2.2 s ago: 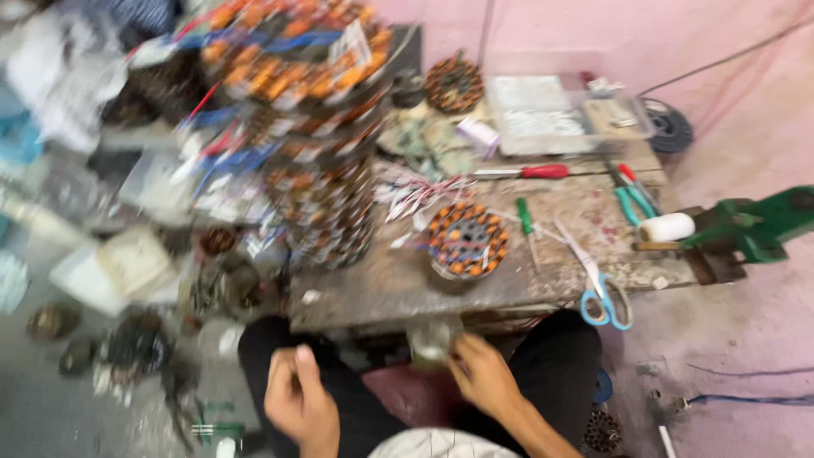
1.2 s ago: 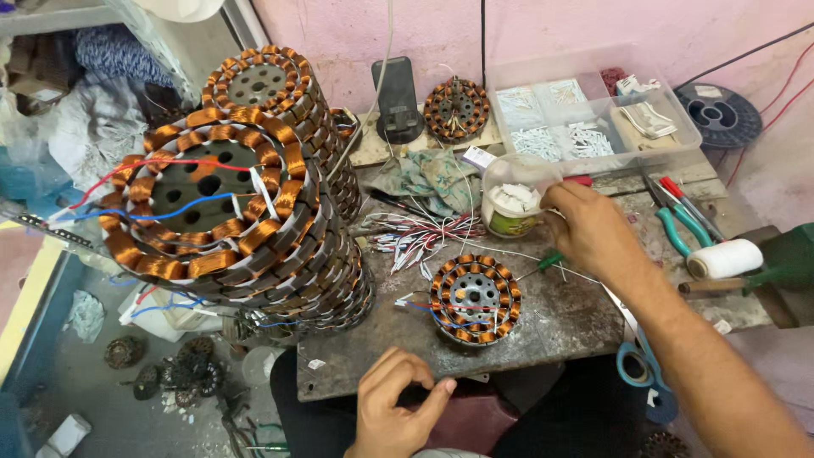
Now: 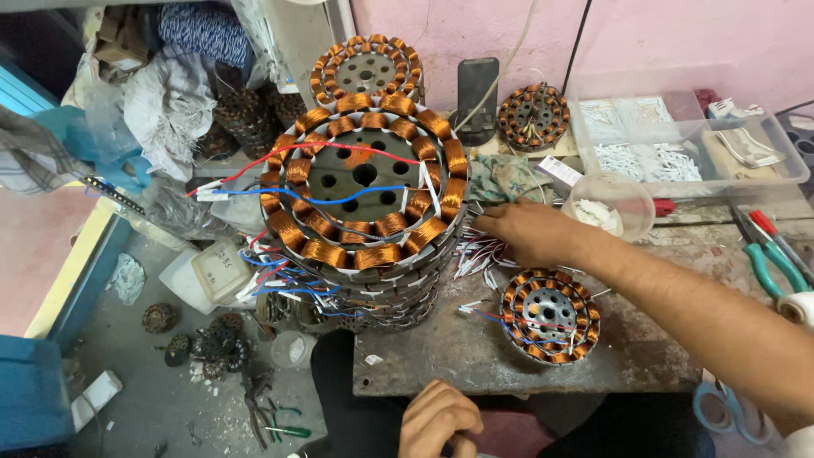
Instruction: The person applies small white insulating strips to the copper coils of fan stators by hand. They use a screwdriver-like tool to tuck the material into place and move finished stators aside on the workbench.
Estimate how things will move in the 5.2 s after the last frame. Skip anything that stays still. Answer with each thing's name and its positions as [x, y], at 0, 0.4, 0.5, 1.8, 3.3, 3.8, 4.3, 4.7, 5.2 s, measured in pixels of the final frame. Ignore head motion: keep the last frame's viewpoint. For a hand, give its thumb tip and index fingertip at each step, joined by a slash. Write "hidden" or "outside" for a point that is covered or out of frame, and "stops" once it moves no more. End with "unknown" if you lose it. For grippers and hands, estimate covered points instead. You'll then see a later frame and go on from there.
bundle of red and white wires: [483, 248] [484, 189] [533, 150] [744, 127] [801, 163] stops
small white insulating strip: hidden hidden hidden hidden [648, 265] [606, 445] [605, 444] [607, 426] [590, 345]
left hand: [472, 432]/[467, 423] [510, 416]/[505, 396] [563, 398]/[532, 321] [566, 386]/[535, 310] [599, 361]/[607, 328] outside/[606, 435] [593, 445]/[594, 429] [592, 425]/[608, 409] [582, 339]/[584, 309]
right hand: [517, 251]/[476, 228] [499, 208]/[481, 171] [540, 189]/[533, 146] [740, 148]/[762, 125] [660, 270]/[655, 266] outside/[602, 450] [611, 449]/[610, 430] [610, 437]/[615, 429] [599, 354]/[609, 347]

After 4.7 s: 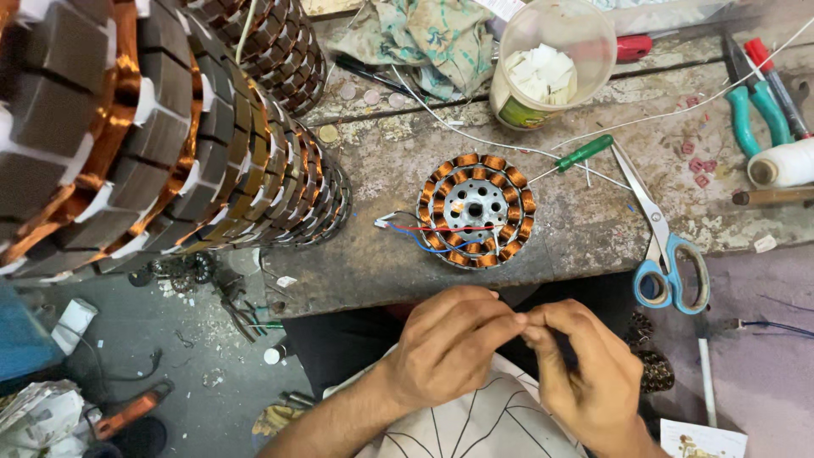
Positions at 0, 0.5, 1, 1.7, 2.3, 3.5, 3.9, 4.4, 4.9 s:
small white insulating strip: [523, 323] [514, 237] [502, 236] hidden hidden hidden hidden hidden hidden
small white insulating strip: hidden hidden hidden hidden hidden [512, 341] [502, 340] [516, 300] [509, 264]
left hand: [501, 329]/[515, 317] [498, 236]/[501, 199] [489, 236]/[491, 225] [497, 234]/[494, 223] [465, 236]/[472, 211] [481, 358]/[500, 341] [487, 331]/[471, 318] [492, 303]/[489, 295] [500, 239]/[499, 175]
right hand: [532, 326]/[537, 319] [523, 246]/[534, 238] [512, 250]/[516, 232] [526, 259]/[517, 235] [545, 72]/[540, 69] [523, 355]/[527, 318] [516, 340]/[520, 330] [521, 309]/[531, 297] [510, 269]/[517, 263]

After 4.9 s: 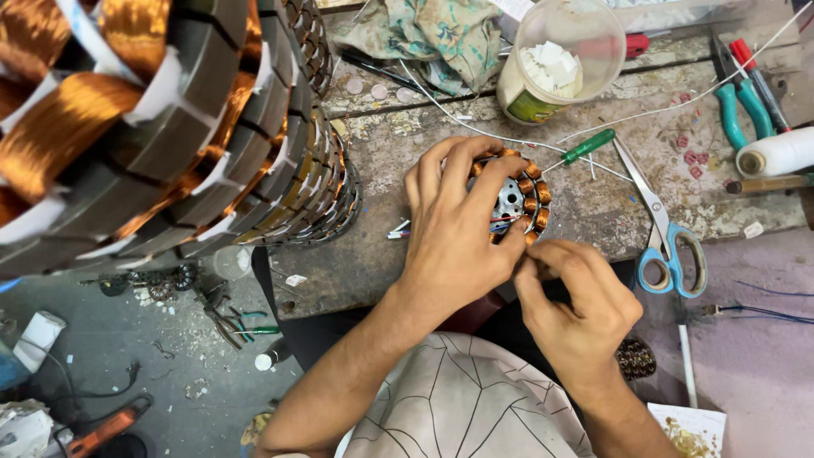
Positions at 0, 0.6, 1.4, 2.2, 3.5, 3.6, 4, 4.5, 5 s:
copper-wound fan stator: [496, 201] [495, 200] [529, 210] [743, 78] [682, 118] stops
copper-wound fan stator: [89, 89] [89, 89] [89, 89] [89, 89] [60, 1] [55, 17] [615, 306] [479, 202] [480, 209]
left hand: [517, 225]/[519, 161] [516, 222]/[514, 163] [536, 223]/[519, 166] [425, 320]/[410, 295] unknown
right hand: [527, 255]/[536, 248] [522, 257]/[525, 243] [505, 280]/[574, 196] [660, 98]/[747, 27] unknown

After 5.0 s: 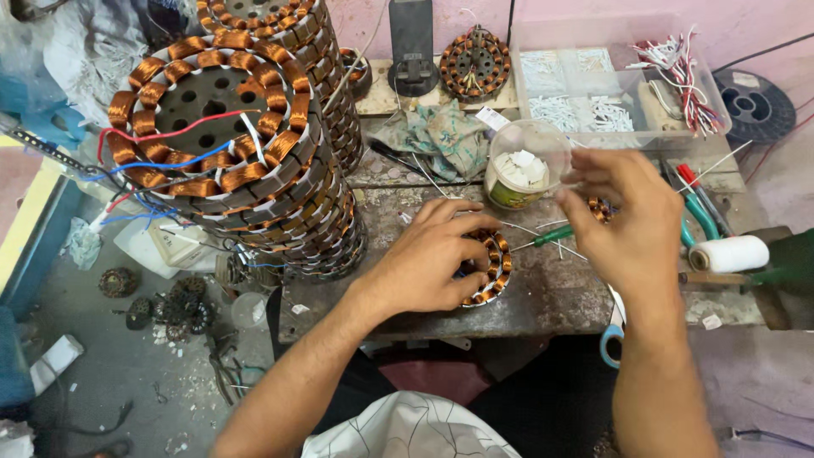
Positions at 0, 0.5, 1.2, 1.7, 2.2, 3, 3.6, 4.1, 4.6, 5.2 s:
small white insulating strip: hidden hidden [530, 168] [548, 156] [506, 295] [485, 352] [486, 348] [504, 297] [485, 280] hidden
left hand: [478, 286]/[476, 273] [475, 287]/[475, 266] [453, 307]/[452, 300] [485, 283]/[491, 266] [475, 318]/[492, 293] [473, 352]/[471, 343] [474, 351]/[465, 331] [479, 311]/[487, 288] [473, 276]/[471, 266] [473, 276]/[473, 268]
right hand: [554, 203]/[570, 163] [518, 173]/[511, 170] [530, 164]/[540, 150] [549, 160]/[560, 149] [533, 301]/[530, 282] [494, 377]/[497, 343] [498, 357]/[501, 348] [510, 309]/[525, 296] [493, 287]/[500, 279] [491, 292]/[486, 276]

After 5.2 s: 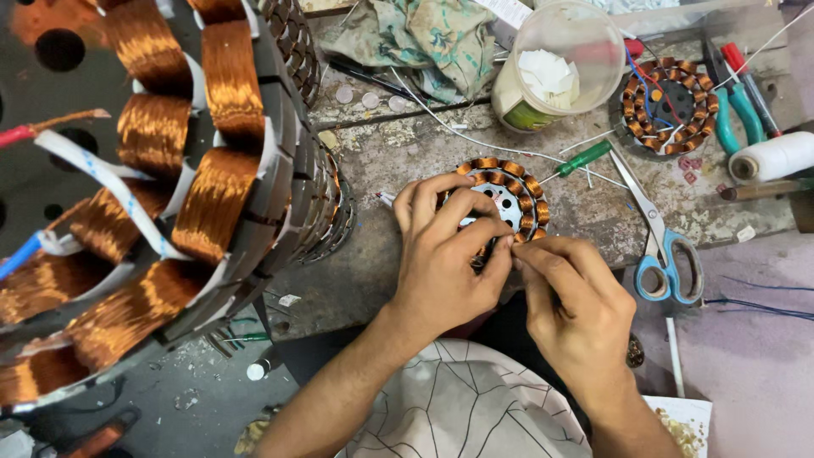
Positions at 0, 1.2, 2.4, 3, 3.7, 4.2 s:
small white insulating strip: hidden hidden [532, 347] [536, 335] [516, 270] hidden
left hand: [506, 244]/[505, 235] [499, 301]/[502, 268] [518, 361]/[532, 354] [519, 340]/[532, 323] [495, 293]/[510, 229] [486, 293]/[505, 228]
right hand: [528, 260]/[524, 244] [578, 57]/[565, 39] [536, 350]/[533, 335] [533, 332]/[538, 319] [522, 277]/[532, 268] [515, 279]/[520, 269]

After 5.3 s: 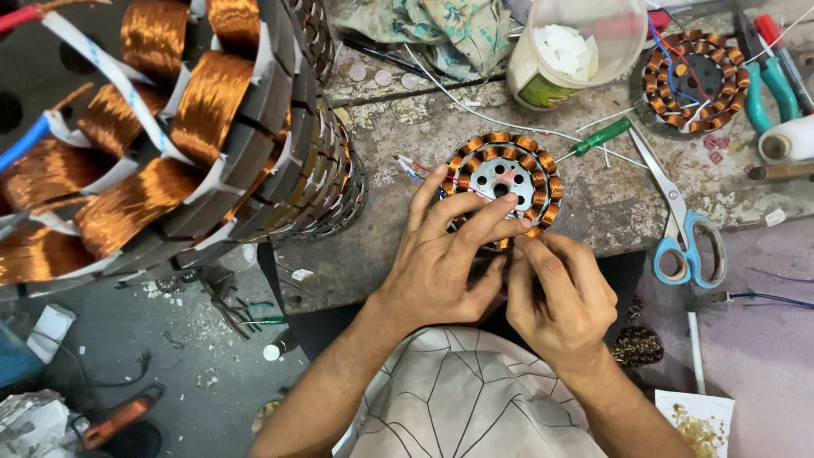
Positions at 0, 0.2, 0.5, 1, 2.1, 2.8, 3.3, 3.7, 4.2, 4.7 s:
copper-wound fan stator: [502, 191] [502, 191] [509, 198] [517, 193] [735, 59] [744, 93] stops
copper-wound fan stator: [76, 83] [76, 83] [76, 83] [76, 83] [76, 83] [80, 36] [565, 349] [487, 190] [488, 196] [491, 203]
left hand: [499, 263]/[518, 216] [497, 261]/[517, 213] [503, 278]/[507, 216] [474, 280]/[424, 254] [474, 279]/[452, 245] unknown
right hand: [524, 250]/[524, 238] [527, 254]/[524, 238] [520, 270]/[532, 239] [495, 251]/[500, 106] [652, 119]/outside unknown

